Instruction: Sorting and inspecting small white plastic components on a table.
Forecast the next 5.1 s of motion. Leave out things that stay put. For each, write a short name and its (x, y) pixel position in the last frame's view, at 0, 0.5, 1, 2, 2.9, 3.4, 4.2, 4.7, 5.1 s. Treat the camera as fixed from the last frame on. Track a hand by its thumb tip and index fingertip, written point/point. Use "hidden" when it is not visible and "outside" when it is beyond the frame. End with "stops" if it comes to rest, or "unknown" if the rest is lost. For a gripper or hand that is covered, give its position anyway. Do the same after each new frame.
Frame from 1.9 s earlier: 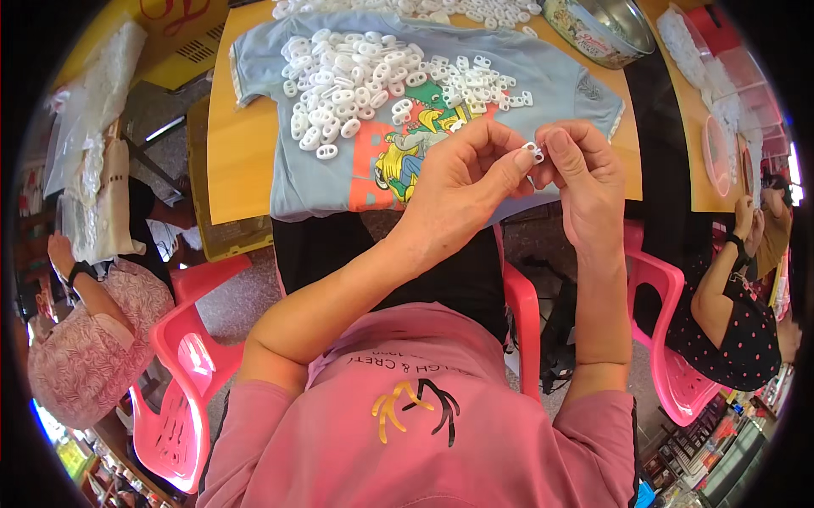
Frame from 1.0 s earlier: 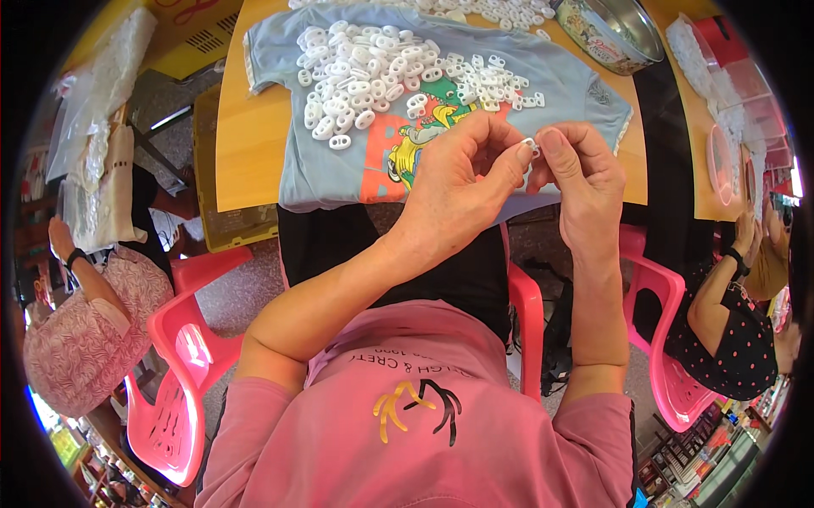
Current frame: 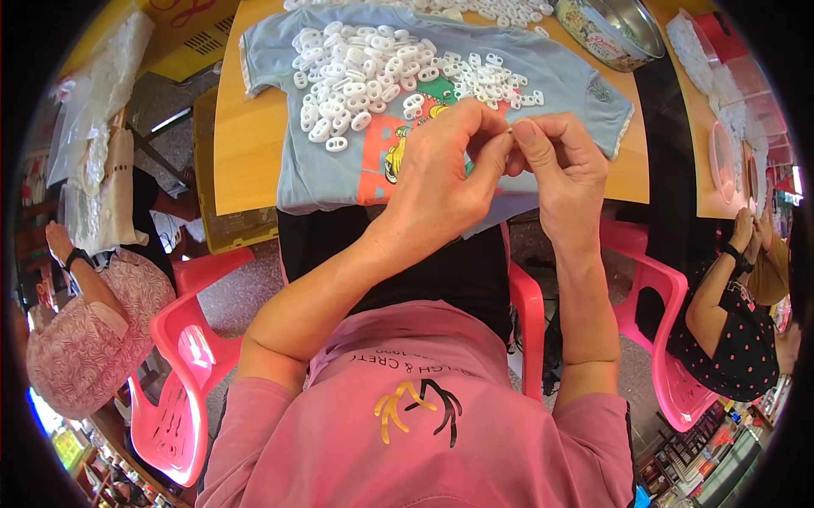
small white plastic two-hole insert: (510, 131) (503, 129) (501, 128) (485, 136) (502, 149) (482, 151) (393, 163) (375, 154) (398, 118)
white oval plastic housing: (412, 103) (412, 103) (412, 103) (412, 103) (412, 103) (412, 103) (412, 103) (413, 103) (447, 110)
left hand: (509, 141)/(497, 139) (501, 129)/(492, 131) (499, 132)/(491, 133) (486, 139)/(478, 141) (502, 153)/(492, 156) (481, 152)/(472, 155) (389, 164)/(389, 164) (370, 155)/(375, 159) (394, 124)/(399, 123)
right hand: (526, 130)/(519, 133) (526, 120)/(510, 123) (522, 117)/(507, 123) (503, 140)/(508, 130) (505, 145)/(517, 148) (493, 152)/(506, 153) (426, 136)/(431, 137) (426, 102)/(421, 92) (453, 117)/(449, 102)

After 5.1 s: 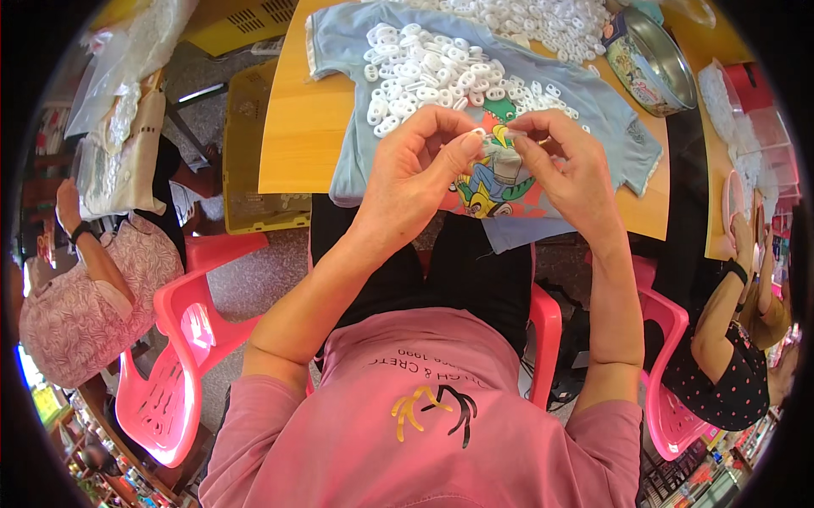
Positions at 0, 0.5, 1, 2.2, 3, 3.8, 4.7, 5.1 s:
small white plastic two-hole insert: (478, 133) (521, 137) (525, 137) (541, 142) (533, 145) (476, 141) hidden hidden
white oval plastic housing: (515, 133) (548, 133) (549, 134) (547, 135) (541, 139) (479, 138) hidden hidden
left hand: (476, 138)/(476, 138) (520, 141)/(515, 143) (527, 143)/(518, 145) (540, 143)/(531, 147) (540, 154)/(556, 127) (483, 144)/(512, 130) (419, 137)/(428, 109) (467, 134)/(474, 111)
right hand: (521, 141)/(519, 127) (555, 140)/(549, 119) (560, 140)/(550, 120) (561, 140)/(548, 119) (563, 143)/(561, 97) (525, 158)/(525, 92) (486, 135)/(487, 122) (487, 135)/(500, 123)

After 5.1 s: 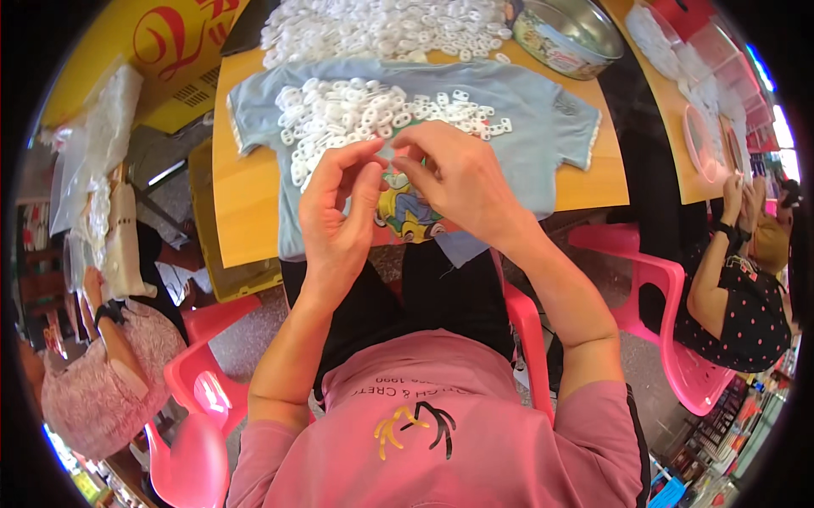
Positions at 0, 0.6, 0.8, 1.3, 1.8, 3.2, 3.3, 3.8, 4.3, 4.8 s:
small white plastic two-hole insert: (387, 152) (480, 174) (485, 167) (494, 163) (484, 148) (485, 159) (482, 152) stops
left hand: (378, 171)/(379, 146) (468, 177)/(473, 166) (479, 171)/(479, 168) (487, 163)/(487, 162) (475, 144)/(475, 148) (473, 157)/(479, 155) (471, 153)/(481, 154) (464, 144)/(469, 143) (471, 153)/(473, 151) (472, 152)/(473, 153)
right hand: (401, 164)/(410, 148) (497, 164)/(484, 166) (500, 174)/(494, 170) (539, 104)/(539, 98) (541, 92)/(544, 90) (497, 153)/(496, 138) (495, 147)/(494, 131) (499, 135)/(493, 123) (505, 136)/(483, 133) (506, 136)/(485, 133)

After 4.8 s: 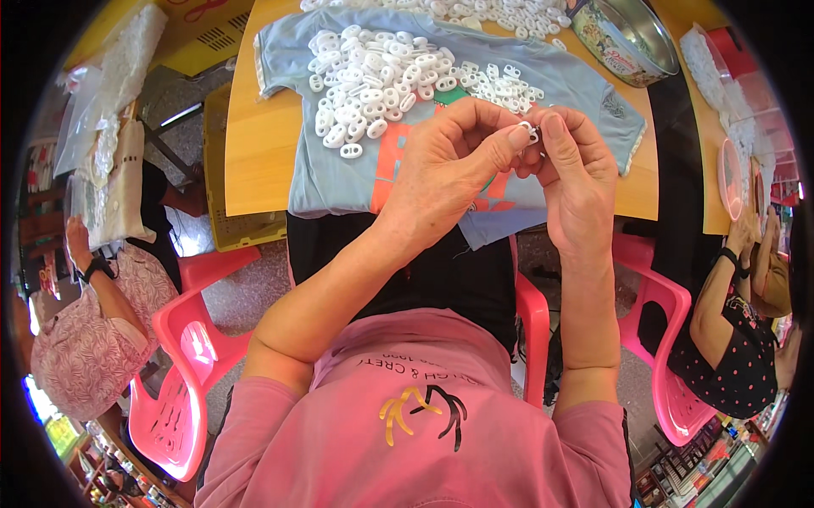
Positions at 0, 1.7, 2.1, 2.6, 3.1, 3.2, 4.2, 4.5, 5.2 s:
small white plastic two-hole insert: (528, 132) (528, 153) (530, 141) (527, 150) (522, 146) (518, 147) (402, 183) (370, 183) (431, 131)
white oval plastic housing: (393, 114) (393, 114) (393, 114) (393, 114) (393, 114) (393, 114) (393, 114) (377, 132) (488, 132)
left hand: (524, 130)/(521, 132) (524, 156)/(517, 159) (529, 143)/(525, 144) (524, 148)/(519, 151) (522, 148)/(513, 154) (516, 145)/(509, 153) (397, 188)/(400, 185) (362, 189)/(370, 188) (419, 133)/(430, 136)
right hand: (560, 123)/(536, 114) (539, 156)/(549, 155) (542, 148)/(545, 145) (543, 158)/(545, 156) (532, 154)/(533, 157) (531, 155)/(533, 156) (478, 136)/(477, 125) (399, 132)/(389, 119) (493, 138)/(469, 116)

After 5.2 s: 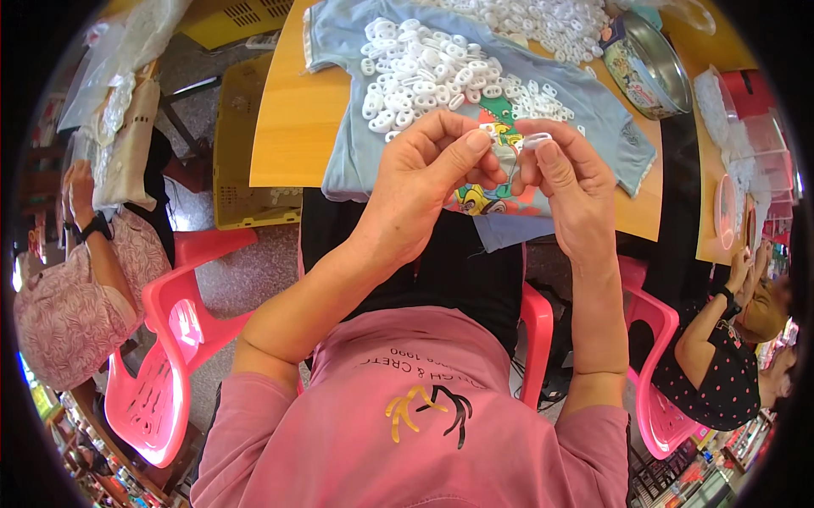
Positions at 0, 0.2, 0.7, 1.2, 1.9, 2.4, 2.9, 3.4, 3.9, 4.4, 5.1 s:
small white plastic two-hole insert: (488, 131) (510, 131) (524, 134) (531, 142) (517, 127) (538, 139) (534, 138) (533, 140) (537, 145) (534, 182) (215, 103)
white oval plastic housing: (537, 141) (554, 149) (542, 146) (542, 144) (543, 132) (564, 143) (558, 142) (542, 140) (545, 141) (538, 178) (215, 101)
left hand: (480, 131)/(484, 136) (505, 131)/(506, 137) (519, 134)/(520, 142) (525, 141)/(525, 150) (516, 129)/(514, 132) (538, 145)/(533, 146) (537, 143)/(532, 142) (530, 140)/(524, 150) (523, 139)/(535, 129) (543, 207)/(569, 177) (222, 101)/(221, 84)
right hand: (541, 147)/(518, 125) (557, 151)/(539, 130) (553, 146)/(545, 134) (549, 148)/(547, 141) (553, 143)/(550, 129) (577, 147)/(569, 124) (572, 146)/(566, 125) (552, 151)/(552, 130) (562, 144)/(559, 109) (555, 179)/(574, 106) (569, 133)/(569, 113)

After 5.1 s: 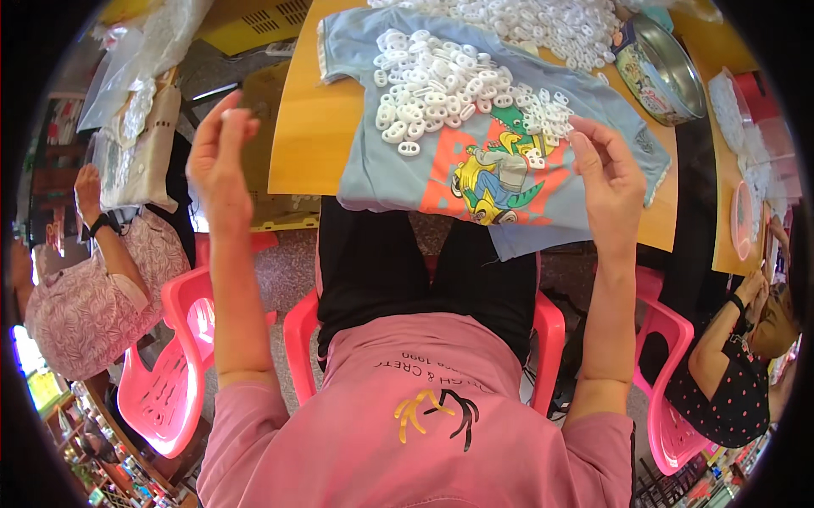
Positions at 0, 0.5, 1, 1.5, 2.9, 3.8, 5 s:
small white plastic two-hole insert: (535, 159) (531, 158) (531, 158) (580, 174) (592, 182) stops
left hand: (235, 114)/(234, 97) (247, 137)/(235, 112) (510, 173)/(528, 151) (557, 176)/(558, 159) (575, 184)/(572, 186) (571, 185)/(569, 186) (576, 190)/(570, 189)
right hand: (576, 139)/(576, 119) (547, 167)/(547, 154) (542, 170)/(543, 157) (581, 177)/(581, 164) (652, 152)/(654, 147) (642, 146)/(644, 132) (636, 161)/(635, 153)

